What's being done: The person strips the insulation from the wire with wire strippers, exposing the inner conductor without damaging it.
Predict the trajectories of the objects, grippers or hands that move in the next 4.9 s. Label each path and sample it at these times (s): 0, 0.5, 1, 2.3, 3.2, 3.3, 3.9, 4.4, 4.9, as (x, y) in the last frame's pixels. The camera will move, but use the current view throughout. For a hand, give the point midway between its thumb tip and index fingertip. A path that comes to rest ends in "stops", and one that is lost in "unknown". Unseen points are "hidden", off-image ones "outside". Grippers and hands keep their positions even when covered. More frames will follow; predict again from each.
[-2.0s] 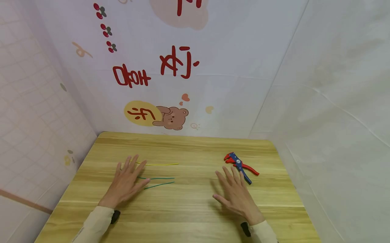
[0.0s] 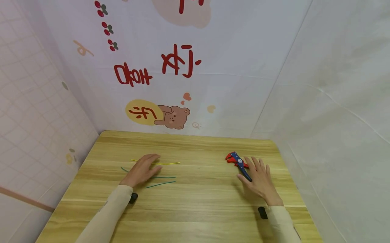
right hand: (243, 168) (246, 166) (246, 166) (245, 171) (245, 171) (244, 172) (244, 176) (243, 177) (242, 174)

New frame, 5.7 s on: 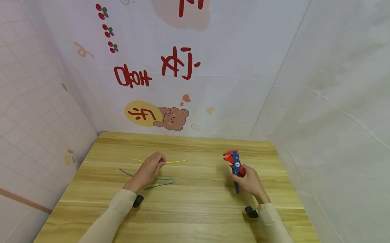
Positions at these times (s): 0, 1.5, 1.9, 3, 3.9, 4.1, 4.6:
red and blue wire stripper: (238, 167) (227, 165) (224, 166) (217, 171) (214, 173) stops
yellow wire: (158, 162) (162, 163) (164, 163) (168, 162) (172, 162) stops
left hand: (164, 165) (168, 165) (169, 165) (174, 165) (177, 165) stops
right hand: (234, 175) (222, 169) (219, 169) (210, 178) (206, 181) stops

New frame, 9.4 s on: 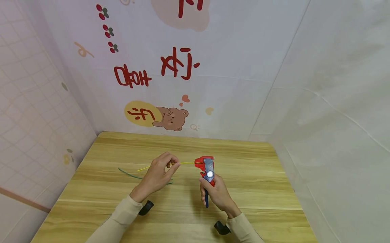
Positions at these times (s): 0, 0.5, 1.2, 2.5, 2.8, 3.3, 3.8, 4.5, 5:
red and blue wire stripper: (210, 175) (210, 175) (211, 174) (211, 173) (211, 173) (211, 172) (214, 172) (216, 172) (218, 172)
right hand: (200, 184) (200, 185) (201, 184) (202, 184) (202, 183) (202, 183) (204, 181) (207, 181) (208, 181)

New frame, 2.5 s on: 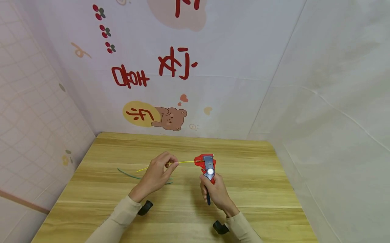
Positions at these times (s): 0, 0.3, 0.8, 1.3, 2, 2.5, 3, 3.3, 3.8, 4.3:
red and blue wire stripper: (210, 173) (210, 172) (210, 172) (213, 171) (215, 171) (217, 171) (218, 171) (218, 172) stops
yellow wire: (170, 163) (170, 163) (169, 163) (167, 163) (164, 163) (164, 163) (164, 163) (164, 163) (163, 163) (160, 162)
left hand: (177, 166) (177, 166) (175, 165) (173, 165) (171, 165) (171, 164) (171, 165) (170, 165) (169, 165) (167, 164)
right hand: (201, 183) (201, 183) (201, 182) (203, 180) (206, 180) stops

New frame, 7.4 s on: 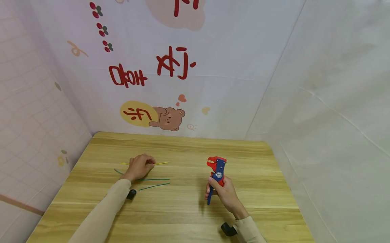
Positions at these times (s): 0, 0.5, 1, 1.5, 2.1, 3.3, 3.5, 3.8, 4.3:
left hand: (153, 166) (154, 165) (153, 166) (153, 171) (151, 178) (148, 183) (148, 182) (148, 181) (148, 179)

